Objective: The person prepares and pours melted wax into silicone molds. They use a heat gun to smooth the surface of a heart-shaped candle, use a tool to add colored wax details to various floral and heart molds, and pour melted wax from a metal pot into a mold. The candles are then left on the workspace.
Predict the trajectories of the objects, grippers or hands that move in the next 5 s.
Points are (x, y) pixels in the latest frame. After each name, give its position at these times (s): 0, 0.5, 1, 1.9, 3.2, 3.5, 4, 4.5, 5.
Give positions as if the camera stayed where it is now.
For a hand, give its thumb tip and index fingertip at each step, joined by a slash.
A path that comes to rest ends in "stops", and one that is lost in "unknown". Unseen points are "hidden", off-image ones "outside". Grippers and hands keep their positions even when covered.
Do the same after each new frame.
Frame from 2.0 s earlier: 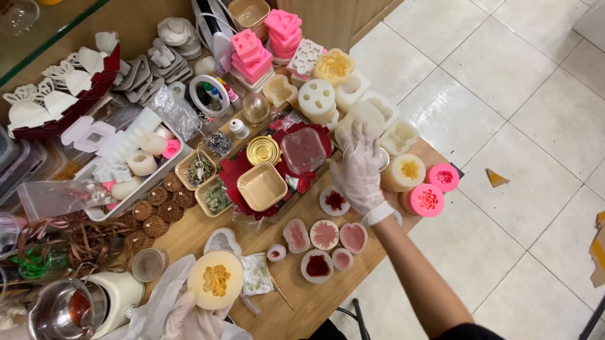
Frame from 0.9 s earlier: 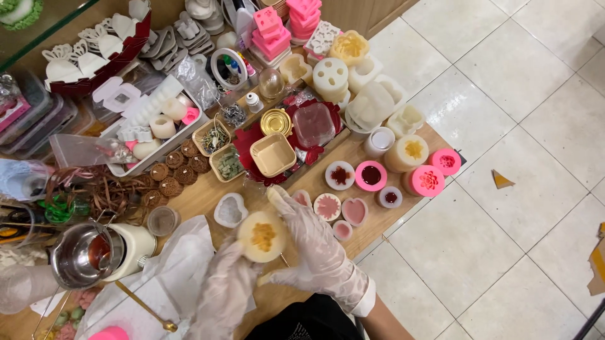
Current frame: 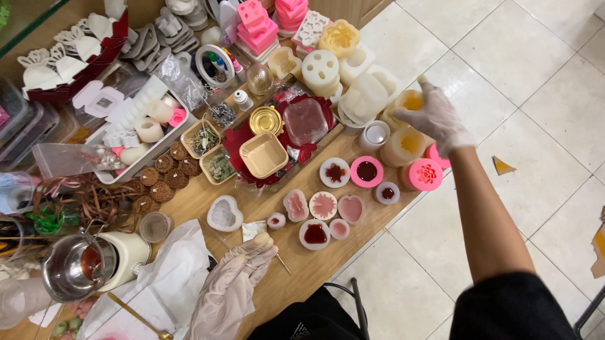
cream round mold with yellow star-like cavity: (409, 144) (427, 128) (452, 123) (426, 127) stops
yellowish round mold with wide rose cavity: hidden (401, 146) (401, 146) (396, 143) (454, 147) (459, 145) (453, 152) stops
left hand: (235, 259)/(258, 242) (249, 251)/(273, 236) (246, 249)/(271, 235) (248, 251)/(270, 237) (249, 252)/(271, 238) (246, 254)/(270, 239) (239, 255)/(265, 236) (258, 221)/(281, 211) (298, 191)/(309, 167)
right hand: (395, 119)/(422, 80) (430, 127)/(432, 116) (433, 128)/(468, 104) (383, 152)/(402, 125) (437, 150)/(470, 129) (406, 153)/(418, 130) (385, 153)/(398, 140) (382, 158)/(400, 143) (398, 156)/(394, 139)

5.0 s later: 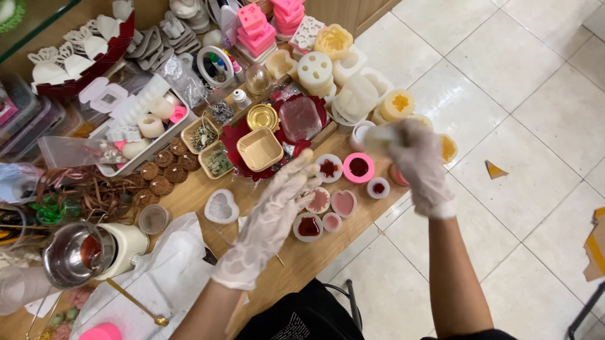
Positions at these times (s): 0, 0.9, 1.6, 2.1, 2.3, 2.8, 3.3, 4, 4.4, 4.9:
yellowish round mold with wide rose cavity: (446, 148) (453, 126) (388, 138) (388, 138) (388, 138) hidden hidden hidden hidden hidden
translucent white round flower mold: (380, 139) (288, 214) (282, 218) (279, 223) (283, 222) (280, 226) (276, 225) outside outside outside
pink round flower mold: (398, 175) (398, 175) (405, 157) (464, 171) (436, 161) (387, 133) stops
tall cream cylindrical mold with lobed cavity: hidden hidden hidden (404, 163) (404, 163) (404, 163) (407, 167) (218, 263) (113, 333) outside
left hand: (295, 180)/(305, 159) (266, 200)/(289, 188) (262, 205)/(282, 197) (257, 208)/(278, 201) (263, 209)/(283, 199) (259, 211)/(281, 204) (254, 212)/(277, 202) outside/(158, 308) outside outside
right hand: (390, 147)/(386, 133) (442, 117)/(448, 133) (390, 165)/(418, 149) (468, 166)/(464, 159) (417, 167)/(442, 150) (397, 155)/(427, 141) (402, 169)/(426, 164) (246, 262)/(241, 218) (144, 328)/(131, 282) (121, 335)/(141, 314)

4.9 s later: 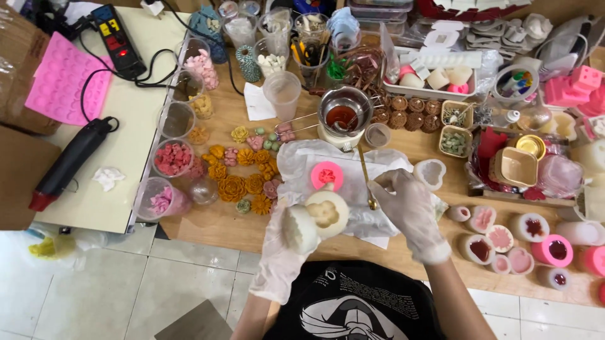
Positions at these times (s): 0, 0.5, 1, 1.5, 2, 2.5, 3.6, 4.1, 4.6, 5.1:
translucent white round flower mold: (300, 229) (292, 233) (316, 226) (354, 219) (310, 216) (221, 204) (59, 192) outside outside outside
tall cream cylindrical mold with lobed cavity: (326, 213) (316, 217) (342, 212) (377, 209) (379, 181) (339, 174) stops
long gold spoon: (366, 178) (373, 170) (440, 245) (448, 240) (461, 233) hidden hidden hidden hidden hidden
black heat gun with red nozzle: (72, 162) (72, 162) (72, 162) (72, 162) (72, 162) (72, 162) (72, 162) (72, 162) (71, 156) (78, 140)
left hand: (282, 204)/(297, 198) (270, 210)/(300, 204) (299, 200)/(322, 196) (336, 197)/(352, 191) (283, 197)/(317, 191) (191, 202)/(213, 177) (16, 202)/(43, 170) outside outside outside
right hand: (361, 190)/(371, 190) (379, 186)/(384, 188) (441, 253)/(439, 260) (424, 233)/(445, 198) (366, 199)/(381, 159) (348, 183)/(357, 162) (199, 172)/(200, 163) (78, 167)/(89, 179) (46, 155)/(68, 162) (47, 85)/(65, 94)

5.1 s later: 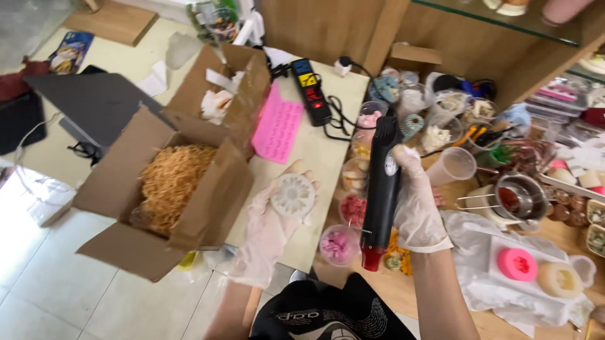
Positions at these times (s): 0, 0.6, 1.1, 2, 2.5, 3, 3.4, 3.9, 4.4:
translucent white round flower mold: (292, 195) (346, 170) (357, 181) (363, 183) (360, 183) (354, 185) (355, 188) (360, 189) (361, 191)
black heat gun with red nozzle: (381, 192) (440, 136) (458, 138) (439, 130) (440, 124) (436, 135) (442, 131) (435, 142) (435, 131)
left hand: (270, 185)/(297, 167) (326, 155)/(351, 145) (335, 167)/(360, 166) (341, 165)/(371, 165) (335, 168)/(362, 168) (331, 171)/(356, 172) (333, 173)/(356, 173) (340, 174)/(370, 174) (338, 174)/(362, 175)
right hand: (400, 148)/(380, 151) (520, 118)/(444, 102) (430, 159)/(449, 115) (411, 154)/(424, 111) (412, 145)/(428, 105) (407, 159)/(418, 117) (414, 153)/(426, 111) (409, 169)/(420, 123) (414, 153)/(426, 111)

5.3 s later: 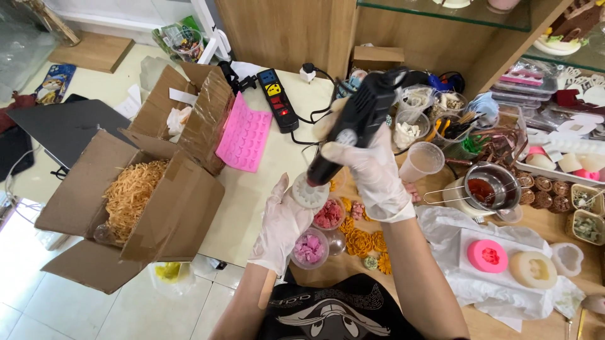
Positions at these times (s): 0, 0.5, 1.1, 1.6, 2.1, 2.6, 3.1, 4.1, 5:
translucent white round flower mold: (310, 191) (315, 197) (311, 197) (313, 194) (312, 193) (281, 209) (216, 260) (247, 226) (324, 219)
black heat gun with red nozzle: (352, 127) (359, 141) (363, 135) (369, 132) (357, 143) (304, 138) (265, 187) (240, 193) (240, 193)
small crumpled white tissue: (264, 215) (264, 215) (264, 215) (264, 215) (264, 215) (264, 215) (264, 215) (265, 216) (314, 222)
left hand: (281, 178)/(312, 176) (292, 179)/(324, 175) (285, 182)/(314, 179) (287, 181)/(316, 178) (286, 181)/(315, 178) (254, 203)/(283, 192) (185, 264)/(213, 246) (215, 224)/(245, 211) (324, 224)/(336, 189)
right hand: (324, 151)/(337, 110) (322, 164)/(328, 123) (326, 154)/(333, 115) (341, 153)/(349, 110) (331, 167)/(335, 124) (374, 83)/(330, 103) (290, 144)/(276, 147) (278, 208)/(282, 202) (336, 233)/(323, 216)

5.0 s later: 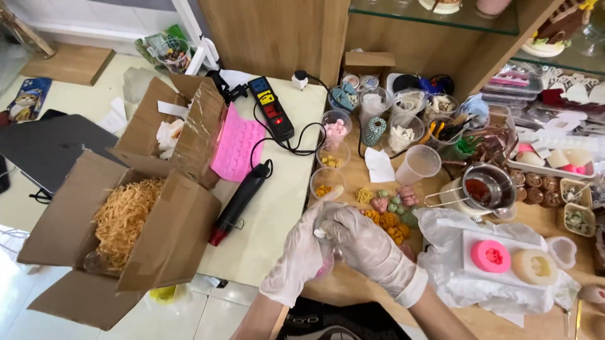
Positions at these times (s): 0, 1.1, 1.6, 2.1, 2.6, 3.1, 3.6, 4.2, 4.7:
translucent white round flower mold: (326, 225) (320, 207) (322, 205) (318, 206) (324, 207) (330, 218) (325, 214) (324, 208) (335, 212)
small crumpled white tissue: (321, 232) (322, 209) (336, 206) (343, 206) (329, 216) (336, 216) (330, 209) (331, 207) (340, 209)
left hand: (327, 230)/(336, 194) (302, 191)/(321, 171) (300, 186)/(322, 168) (332, 209)/(318, 174) (300, 191)/(322, 171) (315, 200)/(336, 181) (308, 199)/(325, 177) (305, 200)/(319, 181) (315, 193)/(341, 175)
right hand: (338, 238)/(324, 222) (322, 214)/(327, 207) (337, 206)/(338, 201) (342, 205)/(341, 200) (331, 217)/(334, 211) (342, 208)/(340, 210) (329, 207)/(342, 205) (329, 215)/(332, 206) (343, 217)/(348, 211)

